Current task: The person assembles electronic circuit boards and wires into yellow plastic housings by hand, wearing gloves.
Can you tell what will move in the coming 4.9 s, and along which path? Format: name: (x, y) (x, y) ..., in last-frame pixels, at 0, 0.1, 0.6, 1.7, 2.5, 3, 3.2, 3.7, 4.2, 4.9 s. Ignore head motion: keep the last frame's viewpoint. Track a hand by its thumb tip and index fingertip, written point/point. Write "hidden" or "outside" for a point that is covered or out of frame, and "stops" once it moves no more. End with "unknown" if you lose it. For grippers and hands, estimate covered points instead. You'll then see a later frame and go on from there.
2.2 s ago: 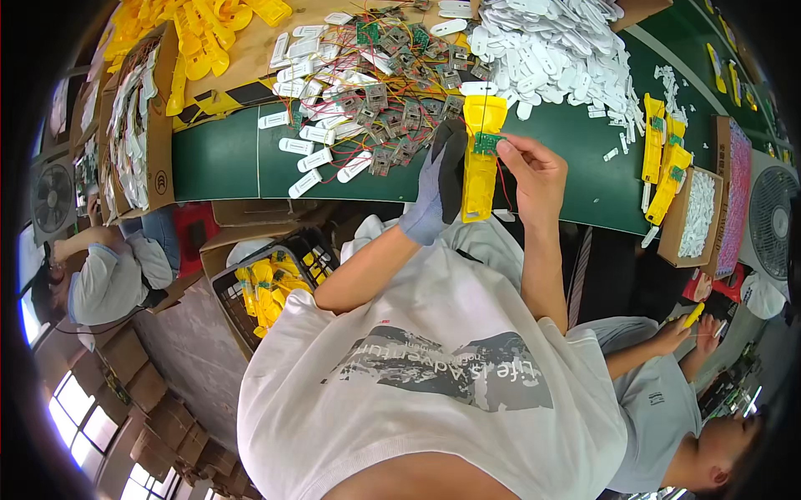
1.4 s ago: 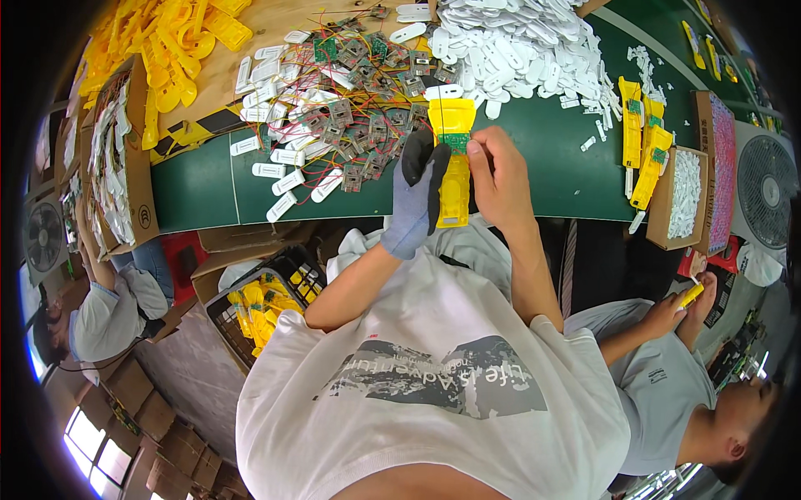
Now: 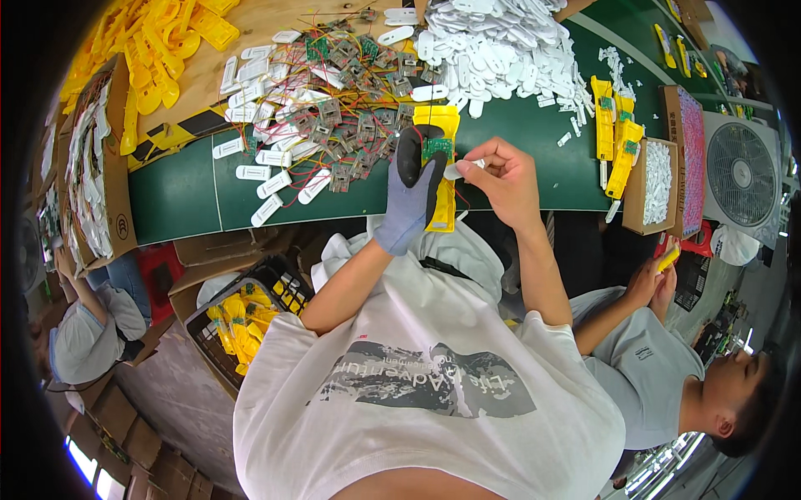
yellow plastic housing: (439, 169) (440, 169) (444, 171) (445, 169) (442, 170) (447, 167) (461, 168) (594, 142) stops
green circuit board with wires: (437, 149) (438, 150) (443, 150) (452, 157) (448, 156) (453, 152) (464, 157) (595, 139) (597, 131) (597, 131)
small white plastic cover: (463, 167) (464, 168) (468, 150) (459, 154) (454, 152) (458, 149) hidden hidden hidden hidden
left hand: (440, 158)/(433, 134) (441, 159)/(433, 137) (440, 156)/(436, 141) (442, 163)/(443, 151) (435, 161)/(435, 150) (440, 163)/(445, 144) (458, 175)/(460, 147) (395, 113)/(393, 90) outside outside
right hand: (463, 165)/(467, 160) (464, 166)/(468, 162) (450, 160)/(459, 146) (459, 170)/(459, 151) (457, 167)/(456, 150) (460, 169)/(459, 150) (457, 202)/(479, 155) (587, 153)/(605, 151) (559, 160)/(571, 151) (553, 159)/(560, 153)

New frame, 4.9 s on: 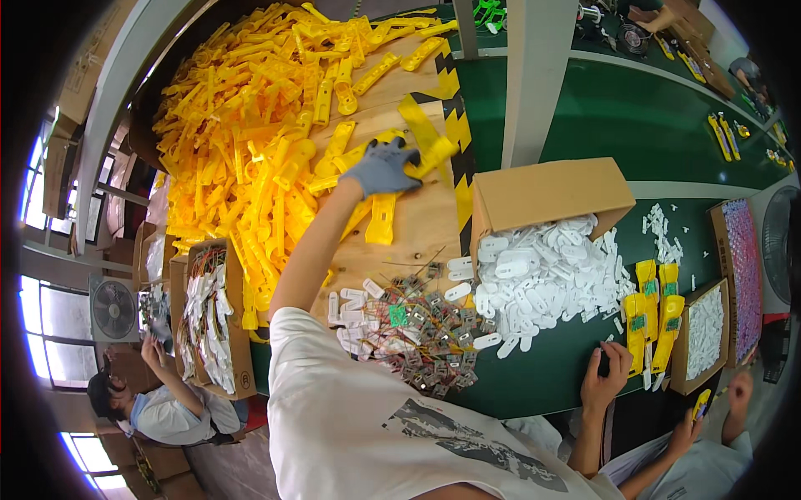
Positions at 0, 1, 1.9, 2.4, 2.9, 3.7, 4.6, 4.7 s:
yellow plastic housing: hidden (394, 380) (451, 389) (381, 353) (494, 360) (501, 371) stops
green circuit board with wires: hidden hidden (493, 320) (539, 313) (494, 370) (506, 364) (504, 358) (502, 358)
yellow plastic housing: (382, 216) (379, 256) stops
left hand: (416, 186)/(412, 161) (412, 391)/(399, 364) (453, 398)/(450, 367) (373, 359)/(377, 334) (476, 359)/(494, 337) (481, 361)/(505, 362) (490, 365)/(496, 353) (492, 366)/(499, 354)
right hand: (600, 354)/(605, 346) (494, 340)/(491, 332) (495, 327)/(495, 316) (550, 324)/(547, 304) (508, 374)/(511, 366) (517, 369)/(518, 360) (511, 365)/(515, 368) (509, 364)/(514, 368)

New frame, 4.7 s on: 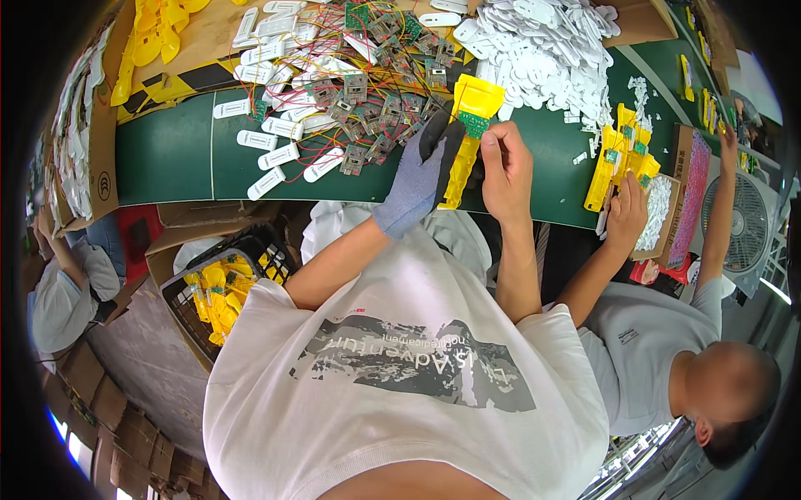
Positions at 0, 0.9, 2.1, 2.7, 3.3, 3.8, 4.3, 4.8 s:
yellow plastic housing: (467, 141) (441, 149) (455, 151) (448, 156) (442, 152) (480, 168) (635, 173) (641, 162)
green circuit board with wires: (472, 125) (444, 127) (461, 140) (456, 147) (449, 143) (483, 163) (637, 170) (643, 160)
small white plastic cover: hidden (482, 97) (472, 140) (465, 149) (460, 143) (503, 163) hidden hidden
left hand: (459, 131)/(463, 124) (442, 129)/(444, 113) (456, 144)/(456, 130) (448, 153)/(450, 136) (437, 151)/(440, 134) (475, 181)/(479, 153) (445, 215)/(470, 176) outside
right hand: (485, 133)/(484, 144) (480, 113)/(484, 104) (465, 159)/(473, 125) (464, 165)/(465, 141) (460, 162)/(465, 135) (480, 201)/(511, 159) (628, 179)/(649, 178) (621, 166)/(638, 167)

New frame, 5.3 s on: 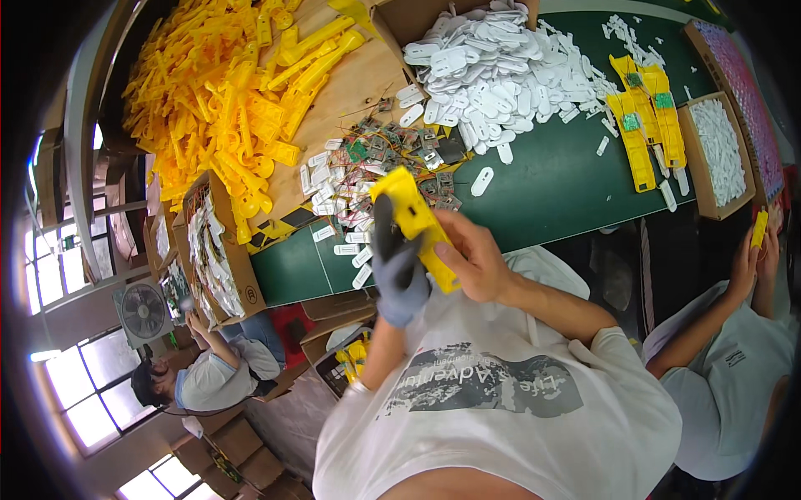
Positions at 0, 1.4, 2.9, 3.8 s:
yellow plastic housing: (418, 229) (436, 237) (410, 176) (486, 198)
green circuit board with wires: hidden (471, 168) (498, 229) (481, 183)
left hand: (424, 253)/(419, 226) (457, 249)/(430, 221) (400, 168)/(413, 152) (478, 191)/(476, 166)
right hand: (441, 248)/(436, 202) (469, 182)/(475, 167) (505, 220)/(509, 216) (491, 166)/(499, 174)

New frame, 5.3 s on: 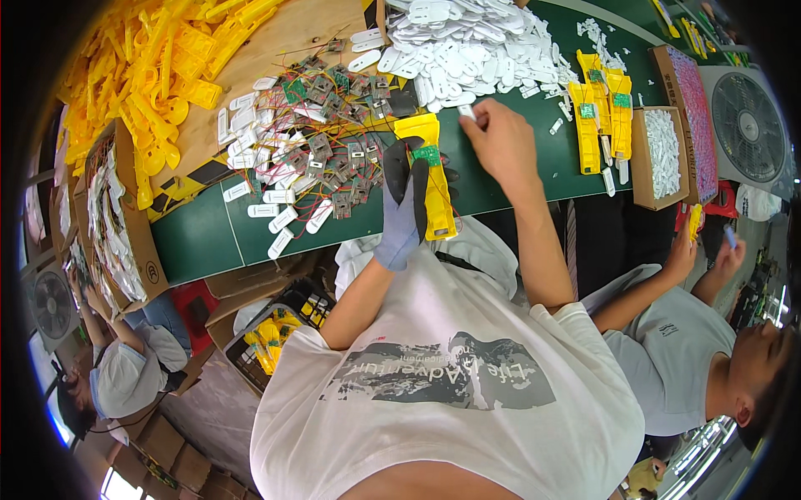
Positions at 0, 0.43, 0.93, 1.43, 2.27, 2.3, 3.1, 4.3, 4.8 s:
yellow plastic housing: (429, 177) (432, 178) (433, 179) (439, 181) (439, 181) (439, 180) (437, 177) (596, 113) (598, 113)
green circuit board with wires: (427, 156) (429, 156) (433, 158) (441, 163) (439, 161) (439, 159) (441, 164) (597, 99) (599, 104)
small white plastic cover: (467, 112) (478, 171) (457, 174) (456, 173) (455, 161) (453, 159) (450, 163) hidden hidden
left hand: (418, 159)/(417, 140) (428, 153)/(423, 146) (432, 162)/(425, 149) (437, 169)/(431, 156) (436, 165)/(433, 151) (436, 165)/(432, 151) (435, 172)/(432, 159) (305, 141)/(303, 122) (284, 18)/outside
right hand: (465, 121)/(479, 111) (473, 174)/(464, 163) (453, 164)/(460, 173) (458, 172)/(464, 182) (444, 177)/(443, 161) (442, 179)/(440, 159) (452, 178)/(451, 153) (587, 116)/(612, 111) (583, 130)/(605, 119)

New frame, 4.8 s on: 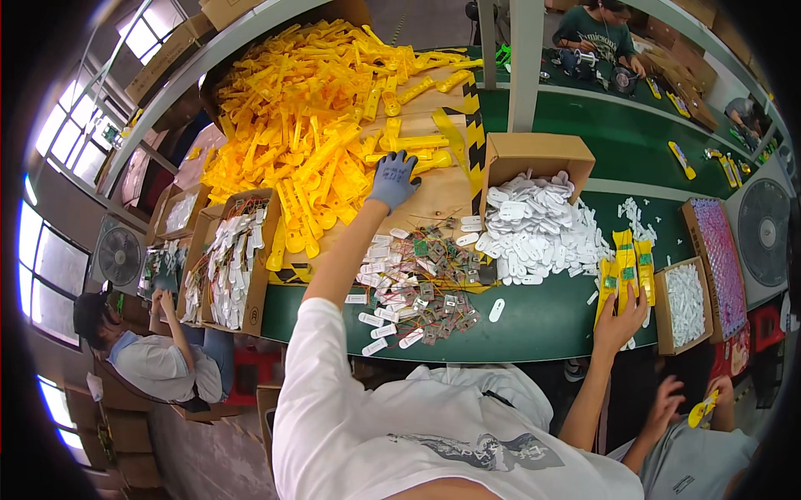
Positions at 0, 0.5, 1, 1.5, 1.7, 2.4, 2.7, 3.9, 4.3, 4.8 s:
yellow plastic housing: hidden (384, 181) (319, 179) (385, 296) (411, 260) (454, 252) (490, 305) (513, 330) (508, 334) (481, 337)
green circuit board with wires: hidden hidden hidden (472, 294) (487, 276) (506, 283) (509, 292) (518, 319) (513, 325) (483, 321)
left hand: (417, 182)/(413, 160) (419, 170)/(401, 149) (301, 176)/(321, 163) (412, 324)/(383, 302) (443, 285)/(424, 259) (477, 280)/(462, 255) (476, 298)/(494, 291) (502, 318)/(516, 326) (499, 333)/(506, 322) (472, 325)/(470, 309)
right hand: (616, 296)/(633, 284) (501, 317)/(507, 298) (469, 334)/(469, 316) (470, 306)/(478, 292) (481, 292)/(493, 276) (516, 294)/(517, 280) (497, 380)/(498, 373) (527, 321)/(527, 314) (520, 325)/(522, 320) (498, 312)/(505, 298)

